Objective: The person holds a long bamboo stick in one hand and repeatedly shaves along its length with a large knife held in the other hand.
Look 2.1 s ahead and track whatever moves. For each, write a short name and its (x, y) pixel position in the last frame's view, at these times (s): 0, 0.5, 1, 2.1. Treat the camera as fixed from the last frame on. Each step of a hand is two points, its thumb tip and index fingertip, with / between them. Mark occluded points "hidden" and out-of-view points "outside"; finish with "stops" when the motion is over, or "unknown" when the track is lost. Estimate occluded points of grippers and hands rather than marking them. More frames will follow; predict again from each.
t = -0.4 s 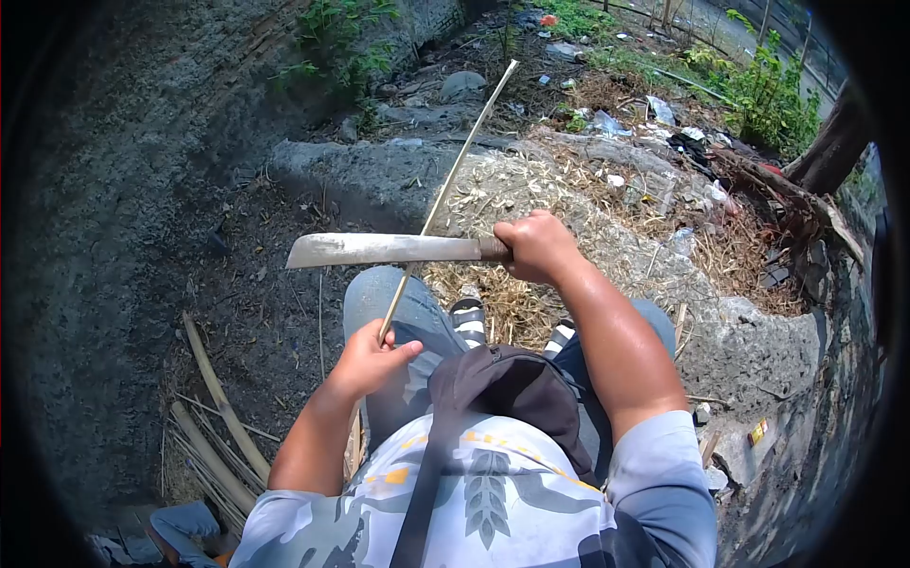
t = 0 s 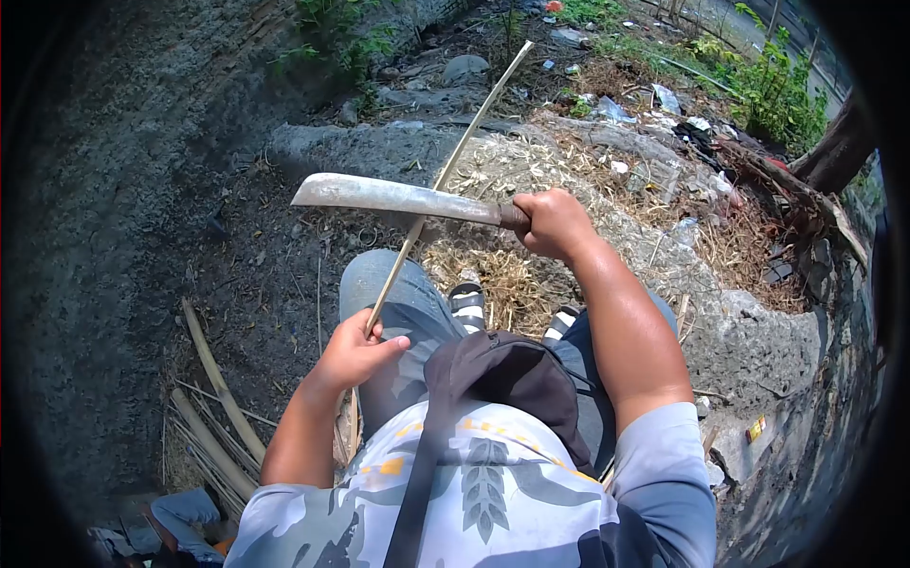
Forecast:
large steel knife: (412, 200) (440, 166) (420, 199) (411, 239)
long thin bamboo stick: (439, 186) (446, 200) (453, 206) (441, 212)
left hand: (407, 341)/(378, 334) (401, 341)/(374, 344) (407, 348)/(382, 349) (395, 352)/(376, 354)

